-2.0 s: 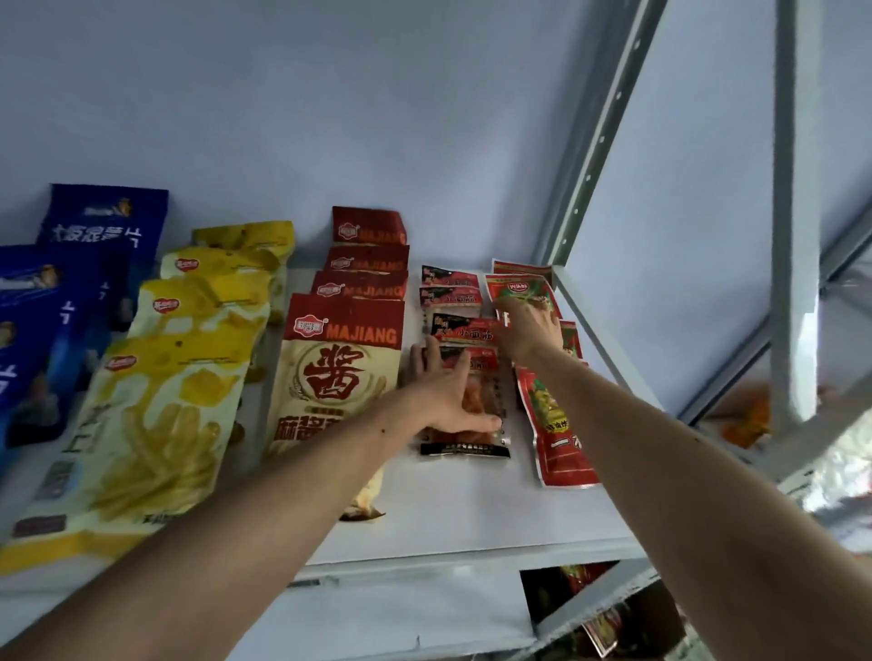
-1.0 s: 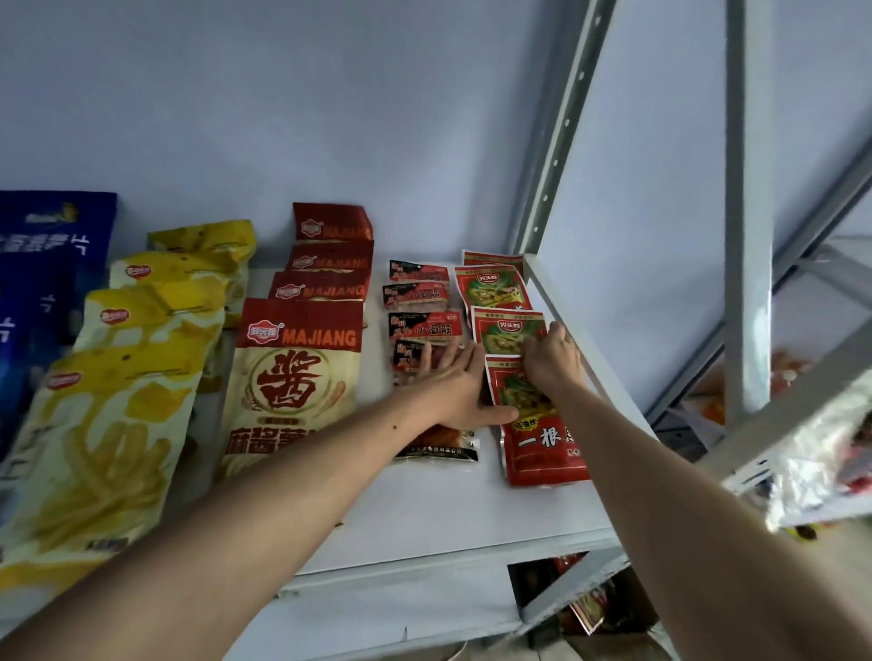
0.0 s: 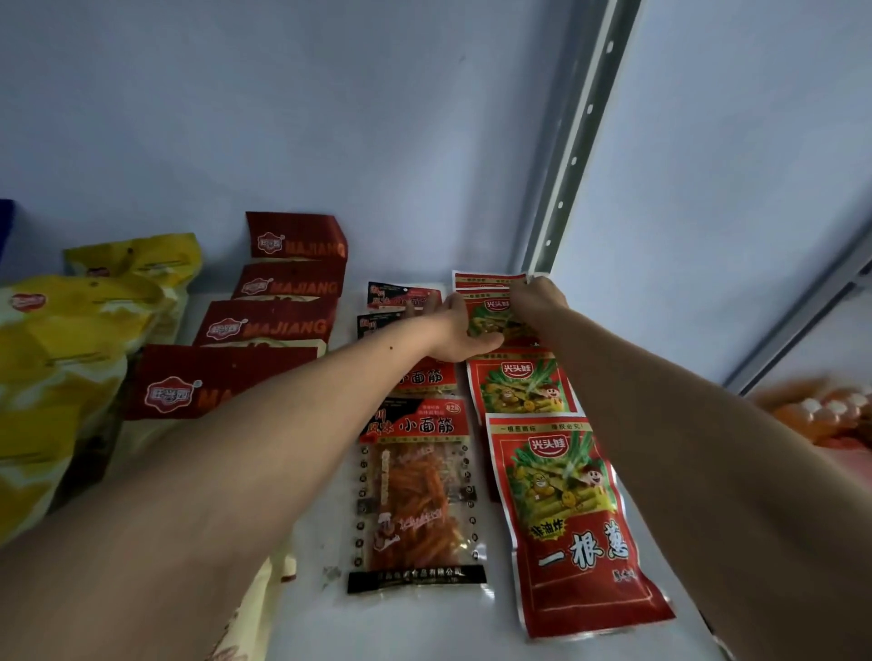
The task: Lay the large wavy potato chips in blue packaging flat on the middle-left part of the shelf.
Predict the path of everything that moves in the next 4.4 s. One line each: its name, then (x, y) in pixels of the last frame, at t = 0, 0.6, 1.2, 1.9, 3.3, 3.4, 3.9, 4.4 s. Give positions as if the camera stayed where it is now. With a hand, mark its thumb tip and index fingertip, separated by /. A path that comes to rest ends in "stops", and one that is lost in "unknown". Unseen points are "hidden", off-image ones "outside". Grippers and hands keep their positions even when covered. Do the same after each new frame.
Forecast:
left hand: (502, 340)/(457, 292) (470, 327)/(417, 297) (496, 427)/(457, 342) (472, 584)/(443, 462) unknown
right hand: (522, 283)/(513, 299) (516, 303)/(530, 285) (504, 390)/(523, 356) (521, 493)/(550, 442) outside outside outside outside

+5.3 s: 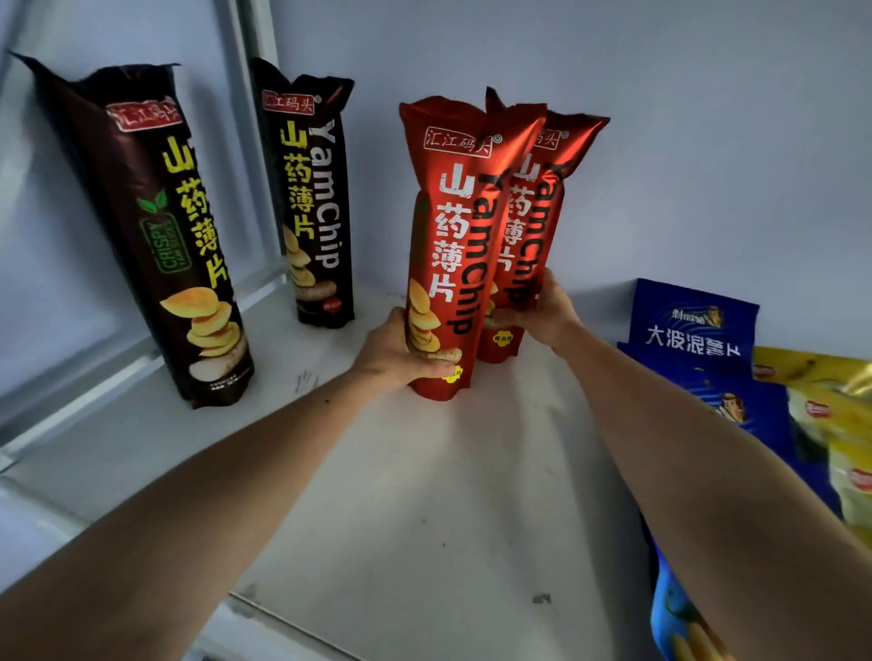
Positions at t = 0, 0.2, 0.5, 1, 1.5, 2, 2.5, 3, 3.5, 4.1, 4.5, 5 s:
dark brown yam chip bag: (161, 238) (161, 238) (161, 238) (161, 238) (169, 238) (207, 230) (238, 224) (250, 217) (253, 216) (278, 213) (304, 223) (306, 228)
dark brown yam chip bag: (309, 198) (309, 198) (309, 198) (309, 198) (309, 198) (313, 193) (353, 200) (369, 205) (373, 202) (381, 200) (391, 200) (392, 210)
left hand: (461, 366)/(423, 316) (466, 365)/(429, 317) (470, 373)/(430, 324) (375, 396)/(340, 347) (219, 393)/(183, 372) (242, 357)/(206, 330) (255, 363)/(249, 314) (288, 361)/(246, 317) (274, 295)/(246, 253) (294, 292)/(271, 249) (311, 306)/(291, 256) (315, 311)/(296, 263)
right hand: (487, 319)/(518, 273) (490, 316)/(524, 272) (521, 336)/(550, 297) (480, 383)/(496, 368) (310, 316)/(354, 296) (289, 289)/(357, 247) (322, 284)/(379, 249) (343, 324)/(396, 298) (354, 320)/(397, 296) (364, 316)/(404, 294) (362, 317)/(402, 296) (380, 351)/(405, 332)

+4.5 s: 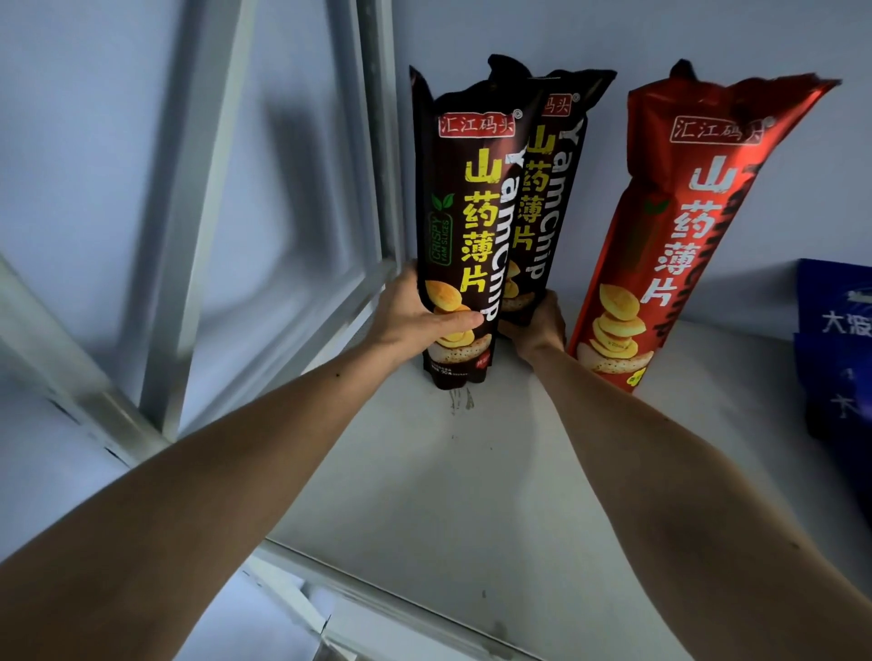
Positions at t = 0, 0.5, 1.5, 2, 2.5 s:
red yam chip bag: (673, 232) (673, 232) (667, 246) (701, 268) (694, 270)
dark brown yam chip bag: (469, 232) (472, 237) (486, 232) (522, 242) (524, 245)
left hand: (476, 320)/(442, 267) (482, 325)/(446, 274) (496, 328)/(469, 281) (522, 345)/(495, 286) (516, 349)/(478, 297)
right hand: (495, 321)/(531, 295) (526, 358)/(544, 335) (577, 373)/(649, 341) (594, 402)/(666, 367) (592, 408)/(667, 374)

